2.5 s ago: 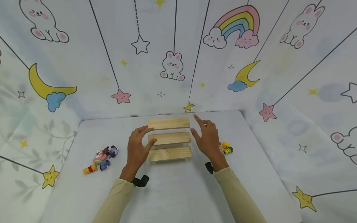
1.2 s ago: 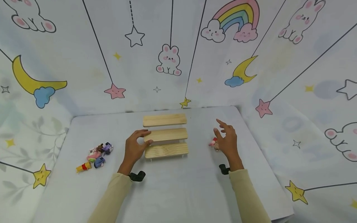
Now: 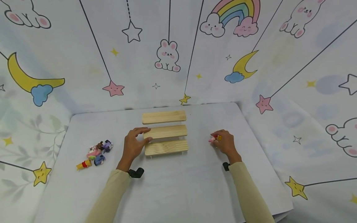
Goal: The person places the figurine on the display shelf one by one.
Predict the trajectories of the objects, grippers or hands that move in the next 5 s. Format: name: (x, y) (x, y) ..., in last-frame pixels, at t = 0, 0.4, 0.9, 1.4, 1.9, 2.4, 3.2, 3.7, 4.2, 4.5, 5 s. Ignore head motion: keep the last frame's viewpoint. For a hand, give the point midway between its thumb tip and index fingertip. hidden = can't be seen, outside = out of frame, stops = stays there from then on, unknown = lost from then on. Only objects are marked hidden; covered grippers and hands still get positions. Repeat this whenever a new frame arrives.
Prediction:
pink piglet figurine: (213, 140) (212, 140) (210, 138) (206, 133) (200, 125) (192, 117) (181, 113) stops
right hand: (214, 138) (212, 140) (211, 137) (208, 131) (202, 123) (192, 114) (182, 109) (180, 109) (183, 109) (190, 110) (203, 114)

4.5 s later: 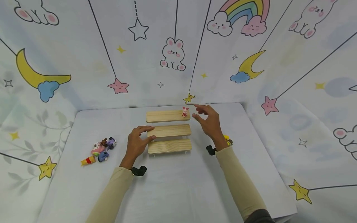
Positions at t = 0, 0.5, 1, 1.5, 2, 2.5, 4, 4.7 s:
round yellow figurine: (226, 138) (226, 138) (226, 138) (226, 138) (226, 138) (224, 137) (221, 130) (212, 127)
right hand: (195, 110) (208, 114) (216, 120) (222, 127) (225, 133) (226, 136) (222, 129) (211, 125)

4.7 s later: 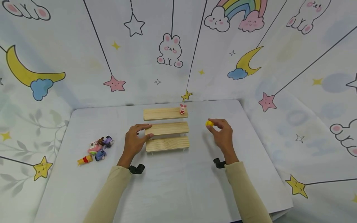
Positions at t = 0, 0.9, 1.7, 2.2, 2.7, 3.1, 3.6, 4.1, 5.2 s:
round yellow figurine: (210, 125) (193, 124) (183, 126) stops
right hand: (209, 123) (192, 122) (183, 125) (183, 125) (188, 124) (196, 126) (205, 131) (215, 136) (219, 140)

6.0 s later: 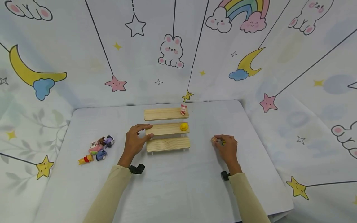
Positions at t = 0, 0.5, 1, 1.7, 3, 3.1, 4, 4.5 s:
small tan figurine: (214, 140) (209, 136) (203, 135) (191, 138) (186, 140) stops
right hand: (216, 140) (211, 137) (204, 135) (192, 138) (188, 139) (189, 139) (214, 136) (222, 136)

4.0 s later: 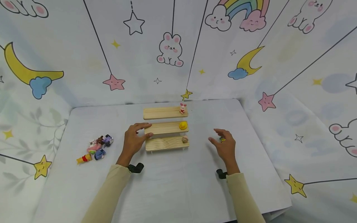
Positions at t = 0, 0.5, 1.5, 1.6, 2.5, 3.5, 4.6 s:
yellow and black bee figurine: (223, 139) (223, 139) (222, 139) (222, 139) (221, 136) (217, 133) (206, 116)
right hand: (213, 135) (221, 135) (224, 138) (223, 139) (224, 136) (218, 133) (206, 115)

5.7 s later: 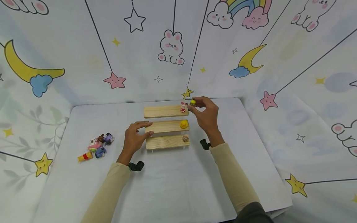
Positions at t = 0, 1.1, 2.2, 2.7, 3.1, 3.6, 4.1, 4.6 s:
yellow and black bee figurine: (192, 103) (173, 102) (169, 106) stops
right hand: (191, 102) (173, 100) (168, 106) (168, 105) (170, 104) (181, 102) (185, 107) (184, 109)

